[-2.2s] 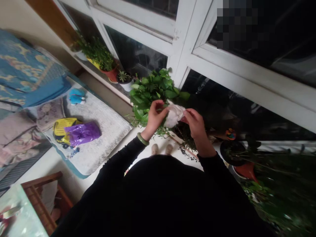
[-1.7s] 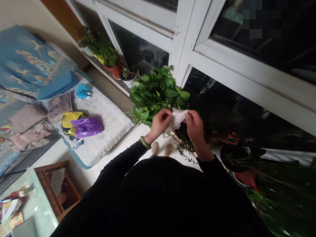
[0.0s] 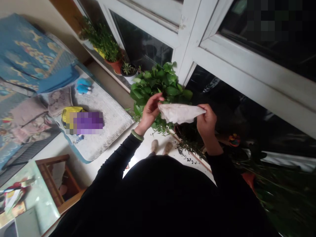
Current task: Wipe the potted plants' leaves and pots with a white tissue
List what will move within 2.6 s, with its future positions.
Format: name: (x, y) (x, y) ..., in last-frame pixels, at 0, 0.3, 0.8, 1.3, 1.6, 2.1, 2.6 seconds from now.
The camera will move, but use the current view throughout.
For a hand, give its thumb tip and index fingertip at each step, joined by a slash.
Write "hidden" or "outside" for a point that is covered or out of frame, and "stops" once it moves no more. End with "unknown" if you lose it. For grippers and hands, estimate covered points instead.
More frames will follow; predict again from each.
crumpled white tissue: (180, 113) (179, 115) (175, 114) (176, 120) (174, 120) (179, 119) (175, 127)
left hand: (165, 107)/(162, 99) (165, 107)/(161, 107) (175, 121)/(176, 116) (175, 122)/(170, 115) (174, 120)/(170, 118) (174, 121)/(172, 113) (168, 111)/(168, 105)
right hand: (196, 110)/(195, 109) (191, 113)/(189, 113) (181, 113)/(178, 115) (182, 115)/(180, 114) (174, 123)/(179, 112) (181, 119)/(181, 119) (175, 125)/(175, 122)

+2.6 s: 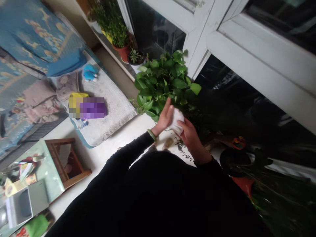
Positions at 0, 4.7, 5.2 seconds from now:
crumpled white tissue: (177, 121) (168, 105) (183, 113)
left hand: (171, 104)/(173, 98) (159, 100)/(171, 99) (157, 115)/(159, 116)
right hand: (177, 119)/(177, 116) (164, 109)/(164, 103) (189, 112)/(184, 112)

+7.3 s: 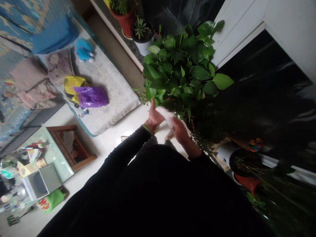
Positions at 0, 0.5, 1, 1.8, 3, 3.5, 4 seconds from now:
crumpled white tissue: (165, 115) (190, 105) (179, 95) (173, 113) hidden hidden (198, 107)
left hand: (154, 98)/(170, 97) (182, 109)/(179, 107) (172, 99)/(175, 96) (166, 96)/(176, 100) unknown
right hand: (170, 117)/(162, 113) (195, 105)/(187, 102) (178, 102)/(176, 95) (173, 122)/(170, 112) unknown

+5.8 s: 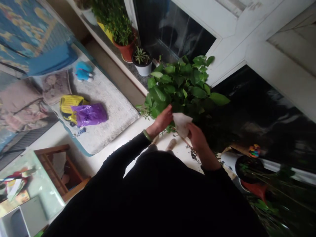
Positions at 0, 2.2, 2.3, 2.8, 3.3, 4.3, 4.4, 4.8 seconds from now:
crumpled white tissue: (182, 124) (160, 108) (163, 107) (150, 112) (156, 107) (198, 167) (206, 190) outside
left hand: (171, 106)/(174, 104) (161, 101)/(166, 101) (161, 101)/(167, 101) (161, 96)/(167, 102) (161, 97)/(165, 103) (198, 162)/(198, 154) (204, 179)/(202, 170) outside/(203, 233)
right hand: (186, 122)/(181, 122) (154, 114)/(163, 106) (156, 113)/(165, 106) (152, 122)/(150, 114) (156, 116)/(154, 108) (200, 170)/(199, 165) (203, 189)/(201, 182) outside

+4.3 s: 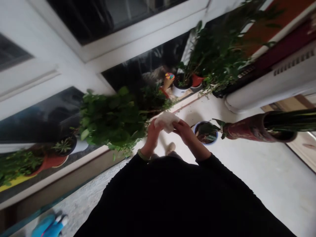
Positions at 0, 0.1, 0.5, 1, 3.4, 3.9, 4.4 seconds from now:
crumpled white tissue: (166, 122) (184, 120) (248, 132) outside outside outside outside
left hand: (165, 121)/(161, 119) (180, 119)/(175, 117) (234, 128)/(226, 127) (298, 169)/(298, 165) outside outside outside
right hand: (171, 121)/(171, 119) (186, 121)/(185, 121) (248, 135)/(240, 134) (315, 189)/(303, 183) unknown

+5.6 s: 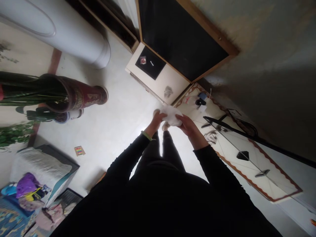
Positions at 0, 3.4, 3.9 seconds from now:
clean white tissue: (171, 116) (195, 98) (182, 105)
left hand: (167, 114)/(165, 113) (192, 104)/(197, 95) (177, 111)/(179, 100)

